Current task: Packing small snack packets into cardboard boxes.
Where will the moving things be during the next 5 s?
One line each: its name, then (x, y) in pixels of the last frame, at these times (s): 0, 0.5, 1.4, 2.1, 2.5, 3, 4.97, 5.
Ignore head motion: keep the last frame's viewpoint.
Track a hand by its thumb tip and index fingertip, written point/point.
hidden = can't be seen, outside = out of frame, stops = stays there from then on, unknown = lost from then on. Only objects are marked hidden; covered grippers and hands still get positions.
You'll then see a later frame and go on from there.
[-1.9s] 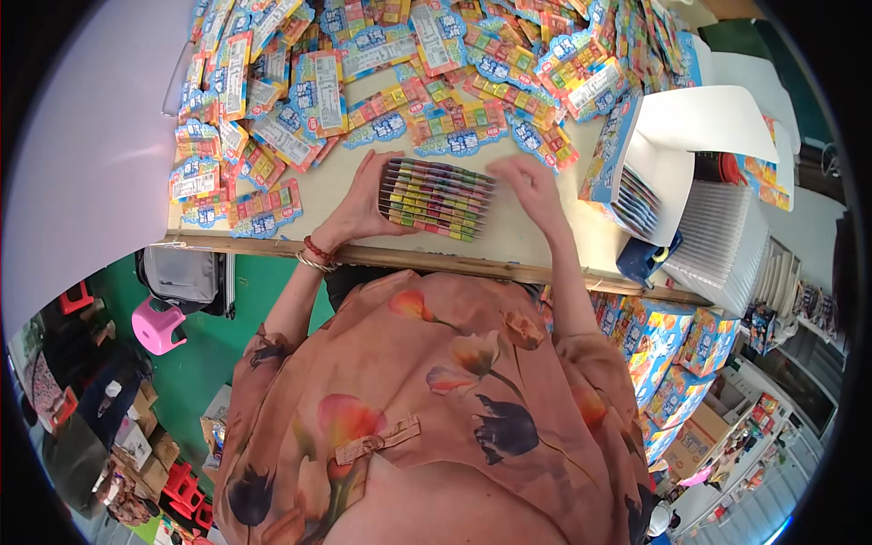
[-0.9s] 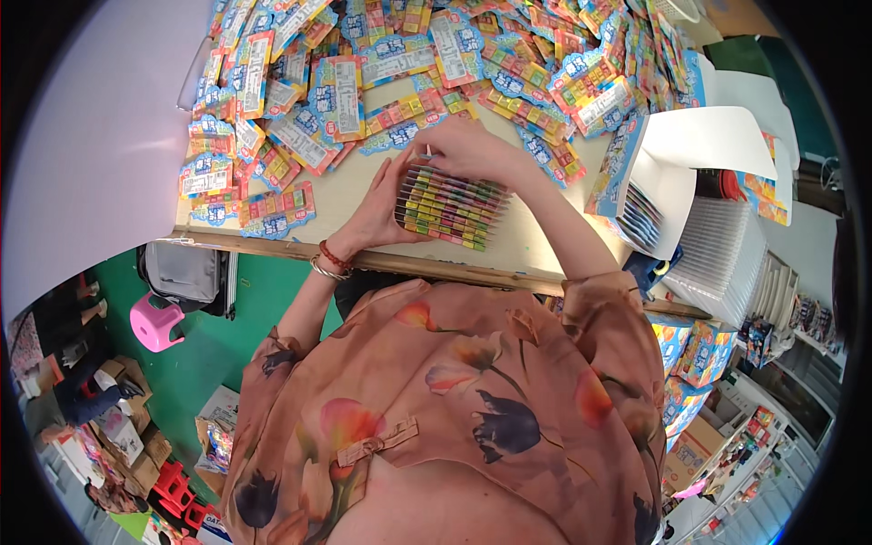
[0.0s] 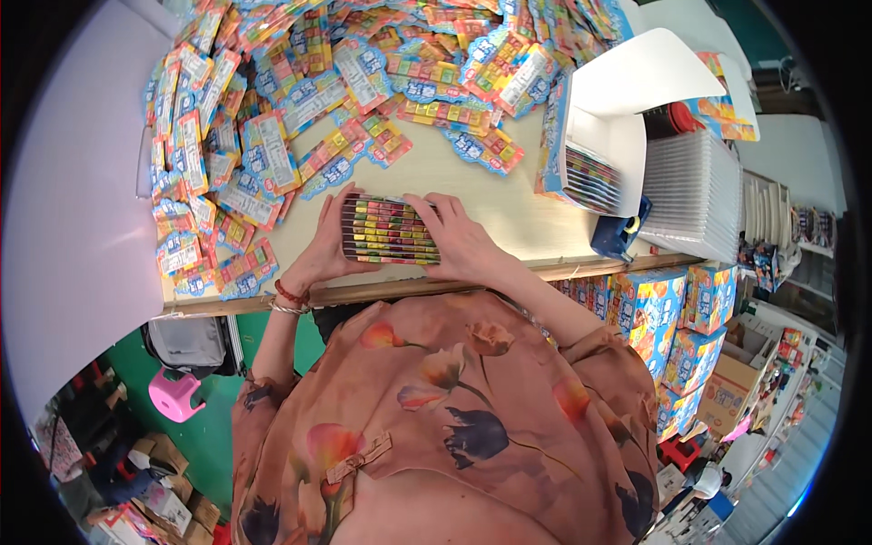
stack of colorful candy packets: (391, 229) (455, 226) (600, 121) (593, 120) (599, 119) (545, 156) stops
blue printed candy box with white interior: (593, 154) (593, 154) (593, 154) (593, 154) (592, 149) (542, 182) (516, 179) (515, 179)
left hand: (380, 266)/(353, 184) (430, 252)/(435, 186) (567, 134)/(596, 88) (562, 133)/(570, 76) (568, 133)/(588, 83) (527, 142)/(548, 117) (453, 124)/(457, 129) (455, 125)/(460, 131)
right hand: (431, 262)/(411, 196) (493, 258)/(487, 193) (598, 148)/(626, 106) (591, 149)/(619, 105) (614, 147)/(632, 128) (602, 196)/(612, 168) (524, 105)/(516, 100) (523, 106)/(516, 101)

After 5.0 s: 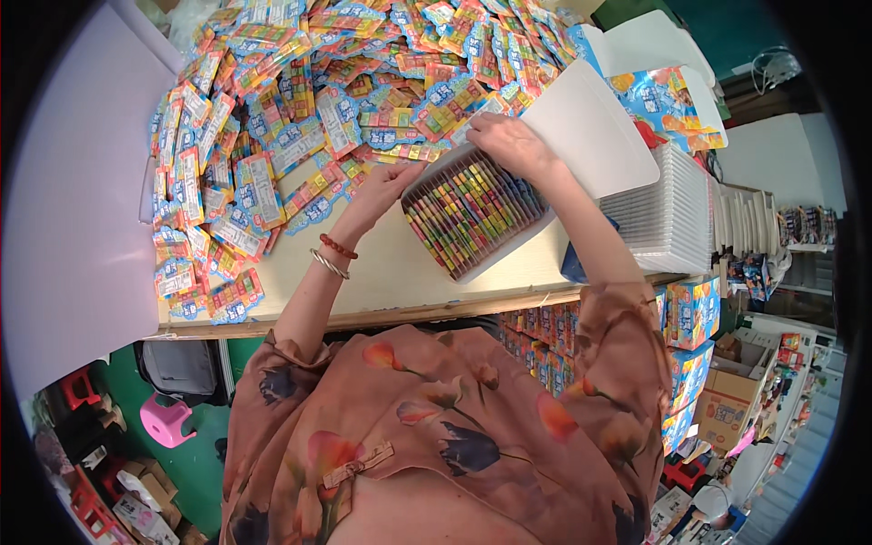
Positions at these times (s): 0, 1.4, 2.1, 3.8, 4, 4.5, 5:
blue printed candy box with white interior: (477, 213) (483, 209) (466, 202) (499, 204) stops
left hand: (421, 166)/(428, 171) (428, 196)/(426, 173) (467, 268)/(482, 239) (490, 146)/(497, 139) (463, 172)/(483, 158) (443, 238)/(476, 191) (442, 239)/(465, 209)
right hand: (484, 144)/(479, 140) (497, 138)/(501, 131) (512, 236)/(516, 231) (560, 195)/(554, 183) (547, 238)/(546, 214) (515, 273)/(542, 228) (509, 277)/(524, 249)

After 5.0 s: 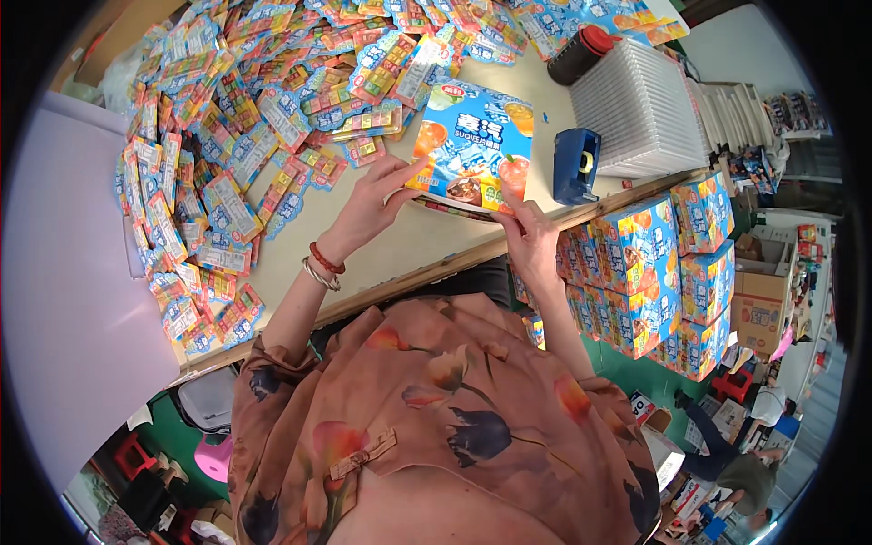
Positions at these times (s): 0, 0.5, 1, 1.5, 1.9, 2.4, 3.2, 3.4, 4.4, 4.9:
blue printed candy box with white interior: (473, 149) (473, 150) (473, 148) (471, 149) (480, 148) (482, 149) (487, 146) (484, 146) (501, 166) (640, 392)
piece of clear tape: hidden hidden hidden hidden (593, 189) (567, 216) (488, 215) (483, 216) hidden hidden
left hand: (417, 197)/(429, 159) (417, 199)/(429, 184) (444, 219)/(472, 199) (442, 213)/(473, 203) (461, 209)/(486, 200) (471, 209)/(488, 196) (485, 216)/(497, 197) (484, 213)/(493, 197) (461, 198)/(439, 150) (548, 301)/(578, 259)
right hand: (498, 217)/(504, 183) (498, 223)/(496, 200) (488, 227)/(492, 203) (534, 209)/(547, 198) (601, 187)/(590, 193) (567, 218)/(558, 226) (486, 219)/(477, 217) (484, 228)/(474, 220) (537, 186)/(538, 168) (634, 435)/(643, 407)

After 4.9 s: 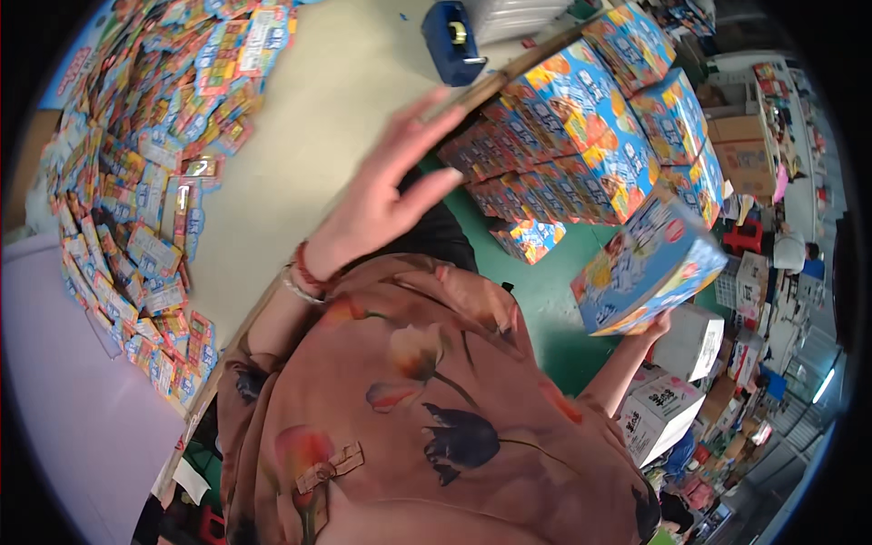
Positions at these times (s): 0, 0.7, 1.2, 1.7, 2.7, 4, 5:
blue printed candy box with white interior: (649, 266) (542, 248) (536, 238) (559, 238) hidden hidden hidden
blue printed candy box with white interior: hidden hidden hidden hidden outside hidden (199, 182)
left hand: (453, 180)/(460, 114) (399, 173)/(407, 156) (395, 214)/(403, 195) (332, 209)/(334, 184) (302, 238)/(281, 214) (282, 238)/(258, 217) (226, 178)/(186, 192)
right hand: (659, 315)/(658, 281) (560, 264)/(568, 258) (540, 252)/(543, 253) (507, 224)/(504, 217) outside unknown

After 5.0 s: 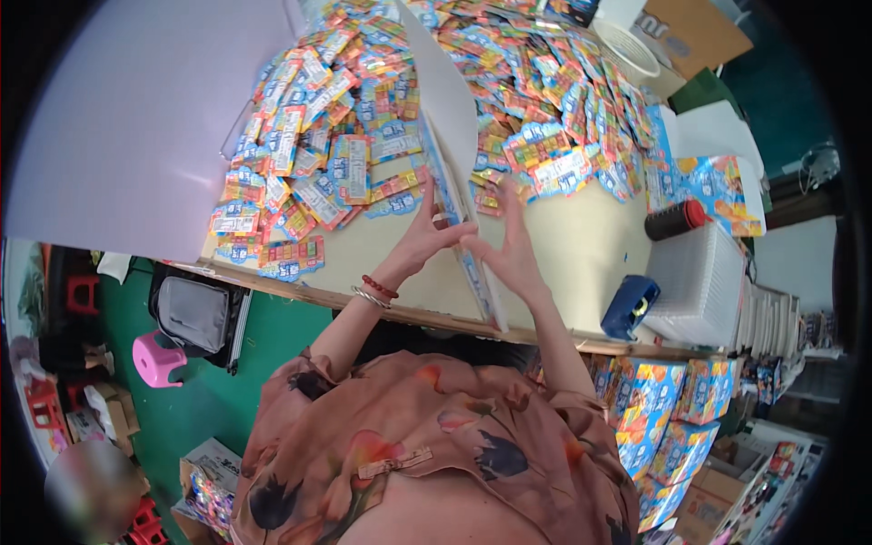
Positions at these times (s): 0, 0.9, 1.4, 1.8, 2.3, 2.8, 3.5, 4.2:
blue printed candy box with white interior: (456, 204) (526, 266) (505, 265) (494, 266) (535, 271) (599, 276) (605, 257) (605, 257)
left hand: (470, 228)/(424, 180) (441, 261)/(491, 231) (476, 276)/(472, 255) (475, 307)/(461, 293) (527, 329)/(518, 316) (562, 255)/(573, 236) (407, 131)/(400, 120) (438, 162)/(443, 154)
right hand: (475, 226)/(497, 189) (567, 273)/(581, 258) (521, 253)/(508, 240) (498, 241)/(490, 230) (572, 295)/(610, 275) (618, 309)/(643, 293) (522, 137)/(530, 129) (464, 54)/(476, 61)

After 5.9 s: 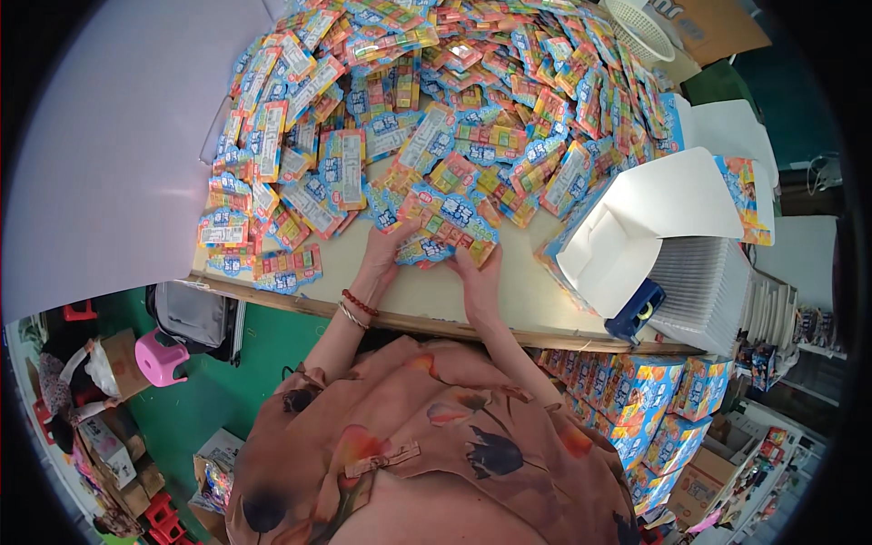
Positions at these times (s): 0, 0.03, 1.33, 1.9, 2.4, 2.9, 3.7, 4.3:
loose bunch of candy packets: (425, 222) (426, 222) (420, 230) (411, 220) (422, 204) (455, 193) (453, 202) (429, 223)
colorful candy packet: (452, 222) (451, 222) (473, 236) (447, 237) (459, 217) (485, 217) (480, 248) (447, 276)
left hand: (418, 221)/(415, 207) (417, 223)/(415, 209) (406, 221)/(407, 214) (423, 211)/(410, 199) (442, 216)/(421, 196) (477, 219)/(412, 160) (450, 236)/(424, 185) (411, 248)/(411, 179)
right hand: (444, 254)/(459, 230) (451, 255)/(471, 231) (490, 248)/(483, 245) (461, 254)/(449, 259) (470, 237)/(458, 244) (488, 241)/(465, 243) (496, 274)/(475, 277) (474, 282)/(479, 266)

